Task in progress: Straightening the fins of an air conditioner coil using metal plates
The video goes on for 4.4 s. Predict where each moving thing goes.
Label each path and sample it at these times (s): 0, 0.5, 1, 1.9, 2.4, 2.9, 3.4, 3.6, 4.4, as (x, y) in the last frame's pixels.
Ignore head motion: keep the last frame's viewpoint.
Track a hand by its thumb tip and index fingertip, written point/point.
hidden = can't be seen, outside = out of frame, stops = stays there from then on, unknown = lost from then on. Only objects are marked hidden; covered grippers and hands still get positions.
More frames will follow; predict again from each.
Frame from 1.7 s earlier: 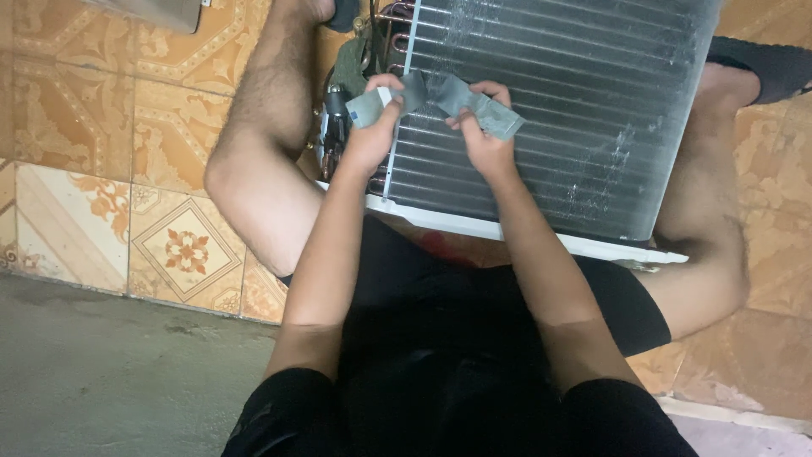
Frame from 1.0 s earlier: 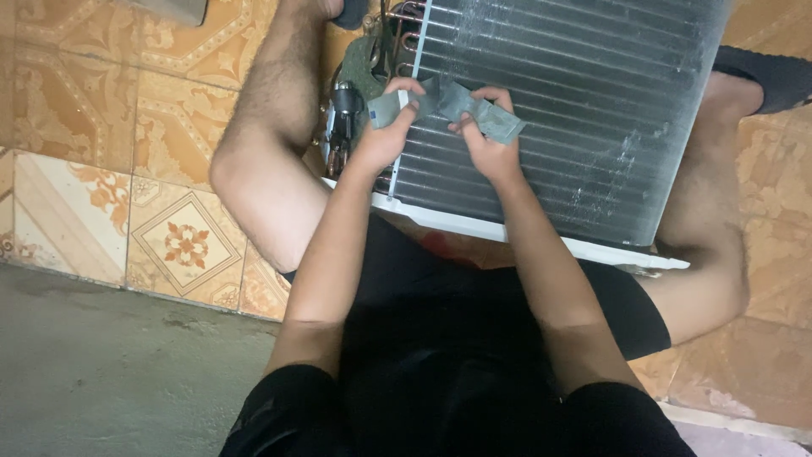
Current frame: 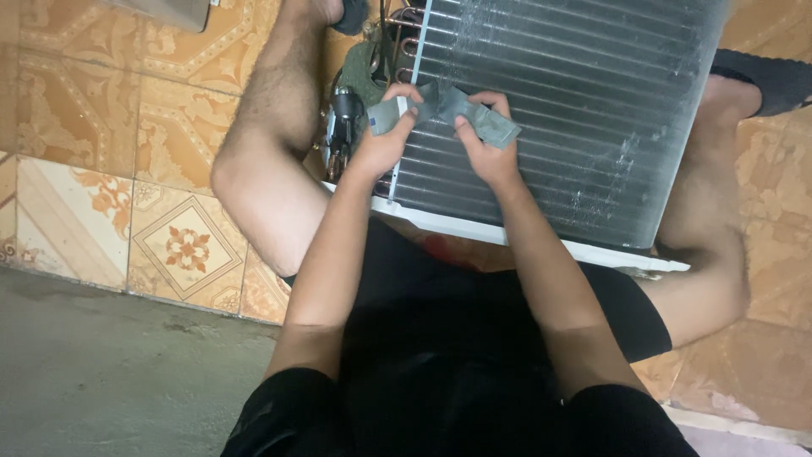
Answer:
metal plate with white label: (401, 108) (404, 108) (401, 106) (403, 109) (421, 129) (435, 130) stops
plain gray metal plate: (478, 117) (481, 117) (480, 122) (477, 122) (469, 131) stops
left hand: (410, 117)/(418, 104) (412, 117)/(421, 102) (412, 115)/(418, 101) (414, 116)/(422, 102) (434, 122)/(445, 108) (443, 133)/(451, 107) (445, 133)/(457, 117) (445, 131)/(456, 115) (446, 128)/(450, 109)
right hand: (460, 121)/(471, 102) (461, 120)/(468, 97) (452, 124)/(464, 109) (456, 125)/(463, 106) (445, 131)/(454, 96) (446, 130)/(455, 91) (449, 127)/(458, 81) (449, 127)/(459, 80) (447, 124)/(456, 90)

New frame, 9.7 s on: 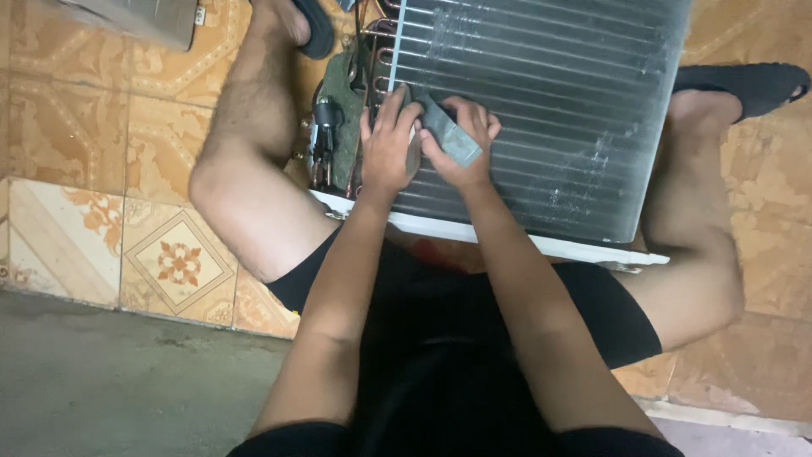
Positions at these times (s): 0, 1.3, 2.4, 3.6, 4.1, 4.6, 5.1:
metal plate with white label: (411, 132) (379, 134) (381, 133) (366, 119) (393, 125) (397, 124) (402, 127)
plain gray metal plate: (447, 129) (446, 157) (441, 138) (479, 117) (460, 128) stops
left hand: (421, 131)/(421, 110) (385, 123)/(390, 104) (389, 120)/(397, 103) (371, 114)/(375, 93) (401, 116)/(404, 92) (406, 118)/(409, 95) (414, 118)/(415, 95)
right hand: (416, 133)/(442, 103) (424, 171)/(436, 127) (422, 152)/(441, 123) (466, 126)/(483, 98) (449, 141)/(461, 108) (446, 142)/(457, 110) (440, 141)/(453, 110)

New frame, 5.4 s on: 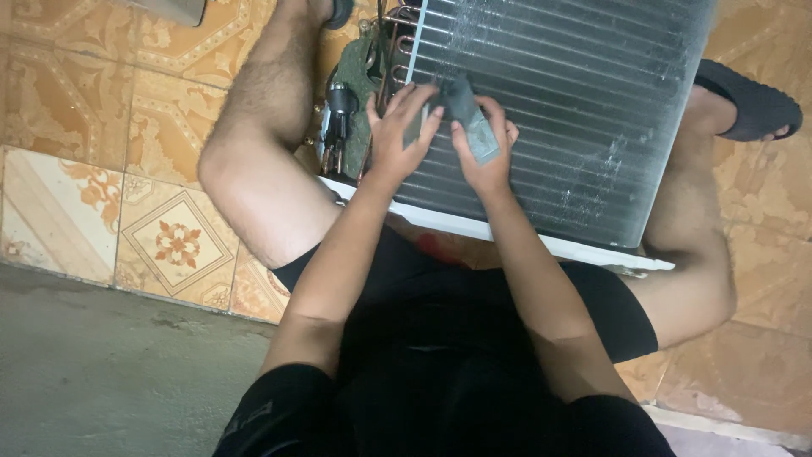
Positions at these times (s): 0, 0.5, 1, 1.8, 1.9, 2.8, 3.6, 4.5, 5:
metal plate with white label: (420, 118) (423, 139) stops
smartphone: hidden hidden hidden hidden hidden hidden (268, 241) (254, 215) (248, 211)
left hand: (441, 112)/(437, 93) (257, 156)/(260, 125) (300, 268)/(301, 266) (330, 274)/(319, 262) (328, 276)/(316, 264) (310, 269)/(311, 272) (267, 249)/(273, 245) (283, 228)/(273, 237) (267, 209)/(259, 225)
right hand: (455, 129)/(474, 99) (470, 114)/(489, 94) stops

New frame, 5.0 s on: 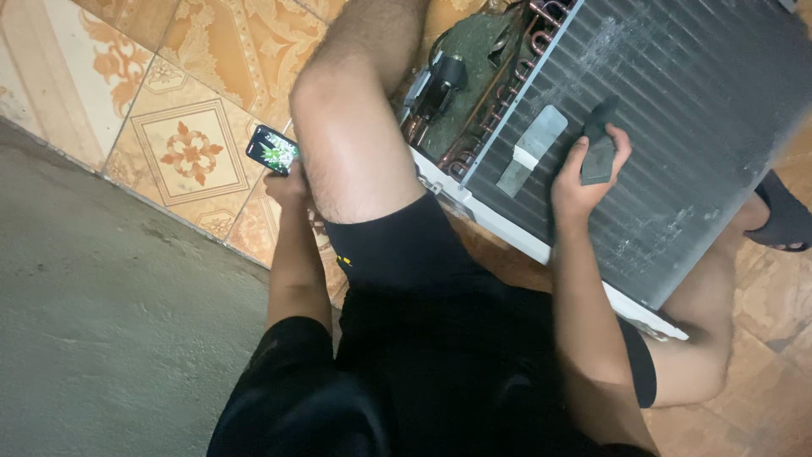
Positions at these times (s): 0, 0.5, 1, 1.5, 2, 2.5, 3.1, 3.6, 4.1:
plain gray metal plate: (599, 141) (599, 140) (599, 139) (606, 139) (611, 143) (620, 146) (598, 150) stops
smartphone: (278, 152) (281, 156) (295, 165) hidden hidden hidden hidden hidden hidden
left hand: (299, 157)/(282, 171) (294, 173)/(279, 175) (308, 170)/(294, 178) (289, 200)/(280, 183) (253, 68)/(249, 58) (513, 234)/(532, 205) (516, 234)/(528, 216) stops
right hand: (584, 139)/(606, 129) (585, 139)/(606, 131) (582, 137)/(606, 129) (587, 136)/(613, 126) (595, 149)/(628, 136) (594, 174)/(609, 147) (578, 193)/(594, 145) stops

